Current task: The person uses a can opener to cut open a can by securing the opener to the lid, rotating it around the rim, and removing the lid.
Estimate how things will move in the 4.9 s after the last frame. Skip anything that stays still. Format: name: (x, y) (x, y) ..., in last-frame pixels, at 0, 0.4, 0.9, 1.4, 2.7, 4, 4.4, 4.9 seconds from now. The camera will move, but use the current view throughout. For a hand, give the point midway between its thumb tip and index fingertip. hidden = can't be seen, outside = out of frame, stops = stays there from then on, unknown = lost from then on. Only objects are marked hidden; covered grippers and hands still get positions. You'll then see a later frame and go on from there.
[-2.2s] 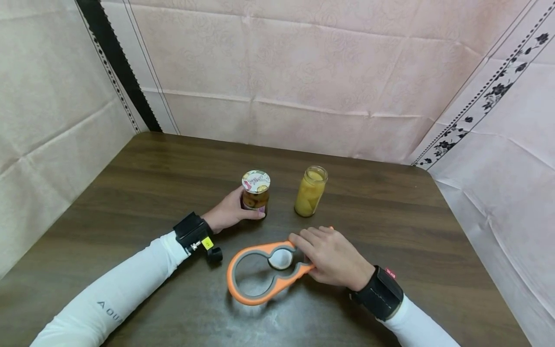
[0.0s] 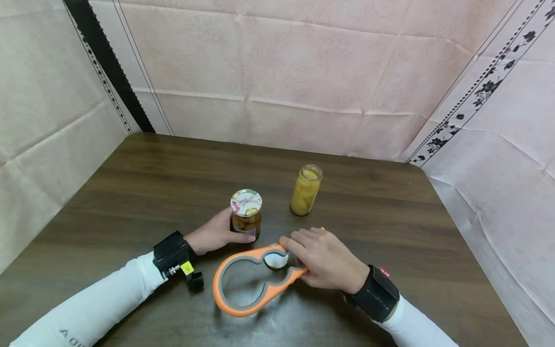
glass jar with patterned white lid: (246, 215) (244, 222) (244, 225) (245, 227) (249, 232) stops
orange and gray jar opener: (263, 275) (262, 278) (258, 279) (256, 269) (246, 235) (244, 221) stops
left hand: (252, 221) (251, 227) (251, 231) (251, 232) (258, 227) (259, 237) stops
right hand: (286, 255) (286, 257) (282, 256) (278, 248) (274, 219) (267, 206) (265, 199) (262, 201)

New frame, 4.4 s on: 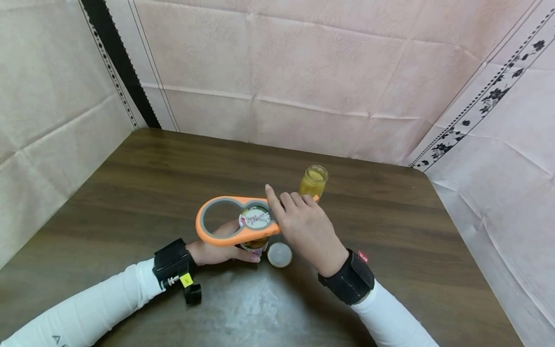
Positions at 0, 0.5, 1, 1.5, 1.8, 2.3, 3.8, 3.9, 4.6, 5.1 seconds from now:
right hand: (272, 198) (269, 200) (271, 203) (268, 202) (267, 202) (267, 202) (267, 207) (268, 206) (274, 207) (279, 209)

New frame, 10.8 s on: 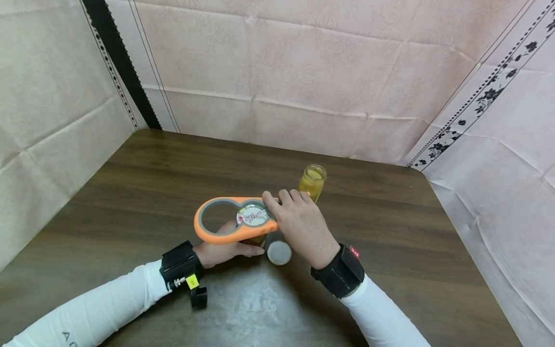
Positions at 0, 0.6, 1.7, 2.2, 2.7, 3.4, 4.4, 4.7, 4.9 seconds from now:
right hand: (271, 204) (269, 201) (268, 199) (267, 198) (268, 197) (268, 192) (263, 188) stops

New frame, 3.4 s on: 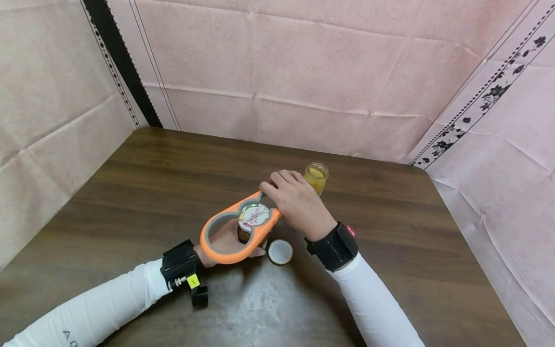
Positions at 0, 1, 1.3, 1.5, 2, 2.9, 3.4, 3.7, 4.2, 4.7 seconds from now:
left hand: (257, 212) (265, 229) (265, 229) (265, 227) (263, 221) (265, 219) (271, 221) (270, 225) (271, 226) (267, 221)
right hand: (268, 191) (263, 187) (262, 188) (261, 187) (258, 186) (255, 184) (252, 184) unknown

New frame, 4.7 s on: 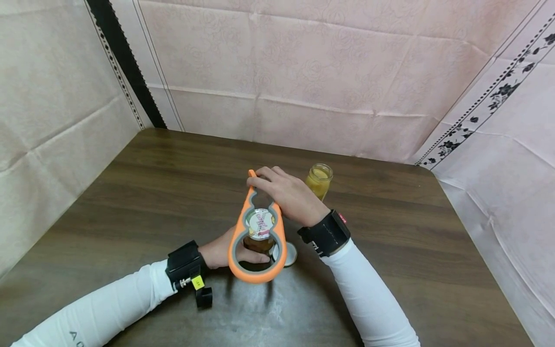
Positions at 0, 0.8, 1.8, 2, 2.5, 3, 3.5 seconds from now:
orange and gray jar opener: (259, 229) (259, 229) (260, 225) (259, 226) (253, 228) (247, 229) (252, 223)
left hand: (271, 223) (269, 221) (267, 219) (264, 221) (267, 236) (268, 238) (269, 233)

